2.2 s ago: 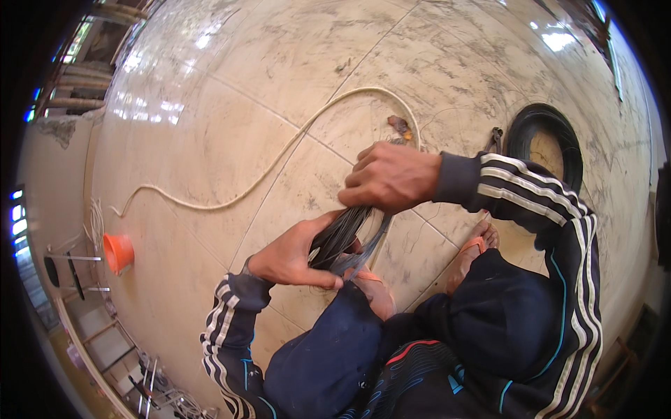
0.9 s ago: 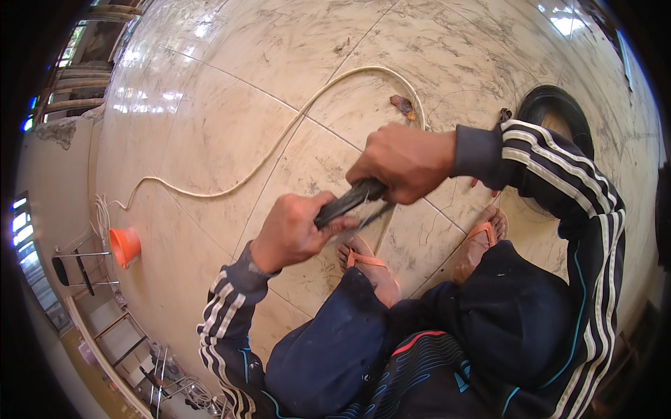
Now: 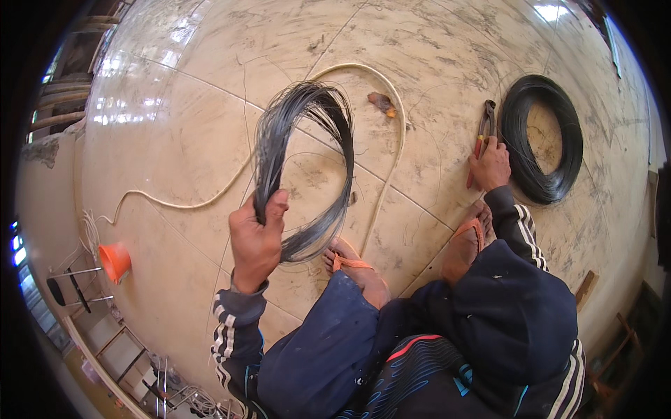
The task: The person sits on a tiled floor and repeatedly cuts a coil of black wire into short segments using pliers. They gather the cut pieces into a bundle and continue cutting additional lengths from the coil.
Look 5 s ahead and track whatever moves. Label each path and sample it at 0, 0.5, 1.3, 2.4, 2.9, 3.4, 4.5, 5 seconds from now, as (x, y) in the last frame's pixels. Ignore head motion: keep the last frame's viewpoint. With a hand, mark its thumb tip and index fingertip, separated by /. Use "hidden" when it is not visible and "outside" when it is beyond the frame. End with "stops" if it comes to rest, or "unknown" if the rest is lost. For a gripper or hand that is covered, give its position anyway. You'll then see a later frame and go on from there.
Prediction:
loose coil of thin black wire: (303, 168) (303, 169) (296, 171) (313, 167) (322, 168) (331, 172) (336, 170) (313, 152)
red-handled cutting pliers: (483, 141) (492, 144) (575, 174) (383, 206) (383, 204) (387, 205) (399, 199) (415, 150)
left hand: (280, 194)/(281, 212) (276, 197)/(280, 210) (285, 190)/(286, 184) (316, 218)/(307, 211) (325, 225)/(314, 215) (332, 227)/(312, 234) (337, 229)/(317, 233) (280, 218)/(288, 210)
right hand: (473, 155)/(488, 143) (500, 154)/(505, 151) (549, 163)/(528, 101) (385, 218)/(369, 205) (388, 215)/(369, 200) (382, 205)/(374, 209) (389, 209)/(391, 215) (404, 163)/(399, 160)

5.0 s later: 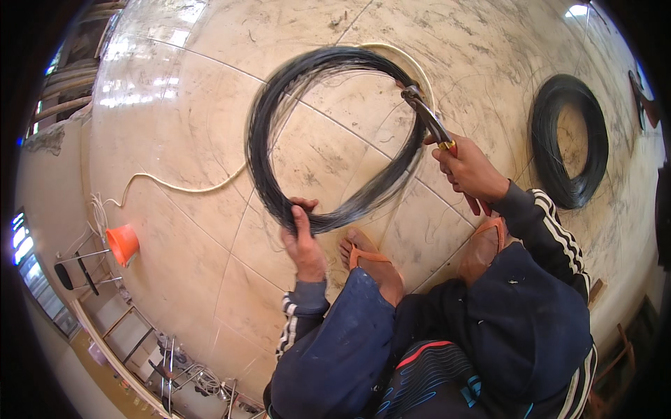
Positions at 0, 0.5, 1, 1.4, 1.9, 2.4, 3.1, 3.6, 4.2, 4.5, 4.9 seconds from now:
loose coil of thin black wire: (333, 138) (360, 152) (361, 152) (365, 150) (363, 149) (362, 150) (362, 152) (357, 151) (355, 156) stops
red-handled cutting pliers: (443, 141) (433, 144) (431, 153) (427, 159) (434, 156) (433, 155) (438, 154) (433, 151) (433, 154) (429, 152) (426, 157)
left hand: (295, 210)/(304, 200) (348, 260)/(353, 268) (388, 106)/(381, 113) (392, 112)/(394, 120) (393, 114)/(396, 122) (394, 114)/(396, 122) (398, 110)/(393, 123) (391, 109)/(390, 120) (382, 122)/(385, 128) (384, 110)/(386, 120) (379, 118)/(382, 129)
right hand: (433, 155)/(427, 152) (429, 159)/(428, 150) (429, 164)/(432, 154) (418, 169)/(418, 179) (425, 165)/(434, 186) (423, 162)/(426, 181) (426, 164)/(429, 173) (424, 161)/(432, 174) (426, 166)/(426, 153) (422, 159)/(418, 136) (418, 164)/(417, 165)

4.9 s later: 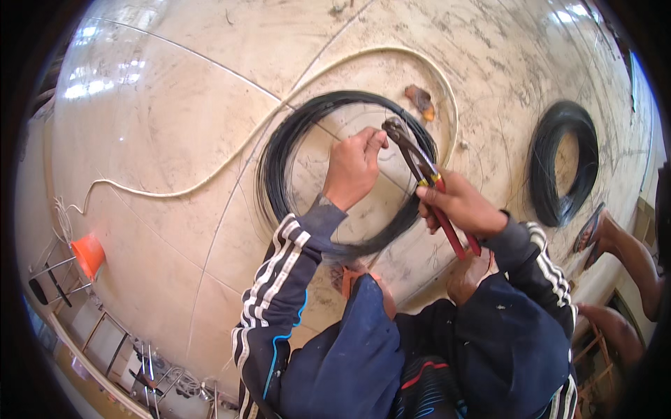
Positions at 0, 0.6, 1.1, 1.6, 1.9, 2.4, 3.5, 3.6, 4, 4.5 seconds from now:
loose coil of thin black wire: (346, 173) (346, 176) (346, 176) (344, 179) (344, 176) (341, 176) (334, 181) (332, 188) (329, 190) (347, 191)
red-handled cutting pliers: (429, 180) (430, 188) (425, 187) (423, 187) (427, 176) (426, 179) (416, 168) (423, 165) (437, 193) (513, 178)
left hand: (383, 134)/(383, 145) (384, 144)/(385, 146) (383, 143)/(385, 145) (385, 141)/(387, 146) (386, 139)/(387, 144) (377, 139)/(379, 145) (368, 133)/(371, 144) (359, 144)/(362, 154) (355, 171)/(354, 170) (339, 169)/(337, 131)
right hand: (421, 190)/(417, 187) (422, 195)/(419, 211) (414, 208)/(410, 199) (411, 205)/(425, 211) (412, 195)/(431, 204) (412, 195)/(427, 202) (410, 188)/(422, 191) (411, 195)/(421, 199) (441, 218)/(433, 210) (511, 189)/(518, 155)

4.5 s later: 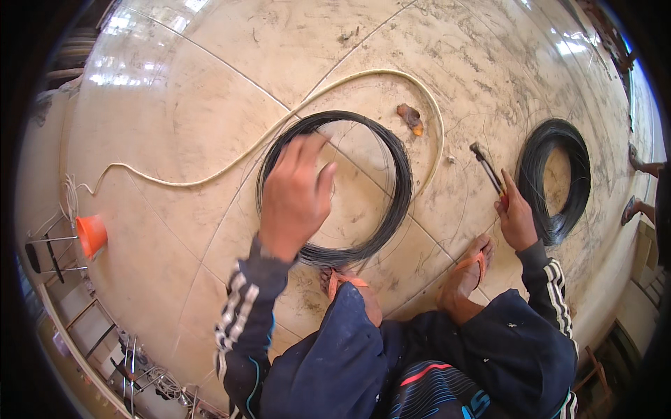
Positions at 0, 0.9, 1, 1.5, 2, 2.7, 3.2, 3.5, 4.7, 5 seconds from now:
loose coil of thin black wire: (334, 188) (338, 233) (331, 243) (357, 383) (345, 328) (250, 296) (210, 258) (247, 286) (231, 234) (226, 188)
red-handled cutting pliers: (499, 191) (476, 200) stops
left hand: (328, 168)/(329, 135) (316, 238)/(322, 222) (299, 258)/(305, 244) (289, 392)/(194, 365) (259, 384)/(258, 303) (125, 272)/(161, 237) (177, 238)/(196, 178) (267, 301)/(250, 222) (183, 259)/(191, 209) (196, 227)/(203, 182)
right hand: (498, 203)/(504, 169) (490, 206)/(493, 181) (494, 187)/(494, 157) (523, 415)/(349, 279) (443, 378)/(367, 275) (461, 105)/(475, 61) (550, 68)/(545, 64) (570, 24)/(569, 16) unknown

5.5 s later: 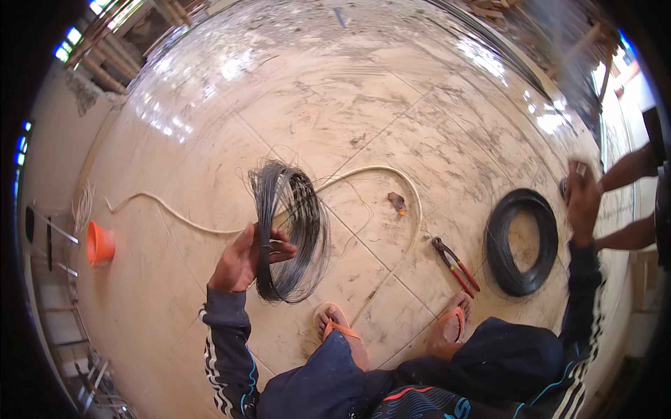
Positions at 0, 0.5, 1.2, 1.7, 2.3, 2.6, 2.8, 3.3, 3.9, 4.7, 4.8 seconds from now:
loose coil of thin black wire: (289, 230) (288, 237) (295, 236) (311, 234) (309, 228) (298, 232) (304, 231) (310, 216) (346, 216) (338, 218) (340, 216)
left hand: (246, 223)/(273, 230) (256, 225)/(283, 235) (288, 232)/(306, 232) (345, 255)/(337, 233) (340, 239)/(329, 222) (323, 232)/(314, 218) (334, 238)/(326, 223) (310, 226)/(316, 217) (340, 247)/(327, 227) (340, 219)/(340, 189) (346, 221)/(343, 188)
right hand: (571, 164)/(566, 171) (502, 262)/(505, 252) (417, 243)/(415, 239) (402, 242)/(397, 237) (355, 248)/(338, 241) (357, 258)/(334, 254) (368, 240)/(351, 250) (368, 232)/(357, 234) (352, 227)/(351, 238) (370, 222)/(367, 217) (371, 213)/(367, 206)

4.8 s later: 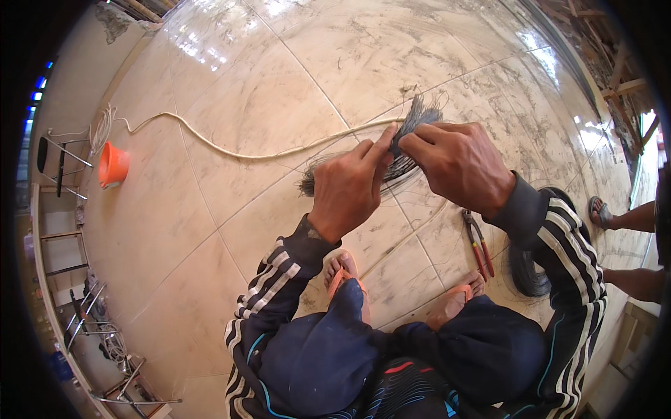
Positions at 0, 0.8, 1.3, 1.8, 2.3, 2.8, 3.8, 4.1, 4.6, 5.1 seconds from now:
loose coil of thin black wire: (386, 155) (393, 156) (381, 157) (372, 166) (364, 162) (407, 125) (413, 139) (402, 141) (405, 137) (405, 143)
left hand: (391, 162)/(395, 126) (404, 148)/(397, 114) (407, 138)/(401, 126) (411, 148)/(402, 144) (395, 146)/(392, 142) (419, 137)/(426, 143) (441, 172)/(442, 155) (424, 162)/(427, 144) (417, 159)/(415, 136) (404, 173)/(405, 164)
right hand: (421, 159)/(419, 150) (423, 141)/(415, 124) (428, 155)/(410, 139) (431, 144)/(410, 127) (411, 133)/(404, 121) (431, 129)/(433, 124) (437, 139)/(439, 158) (439, 168)/(432, 157) (408, 182)/(418, 151) (412, 177)/(422, 147)

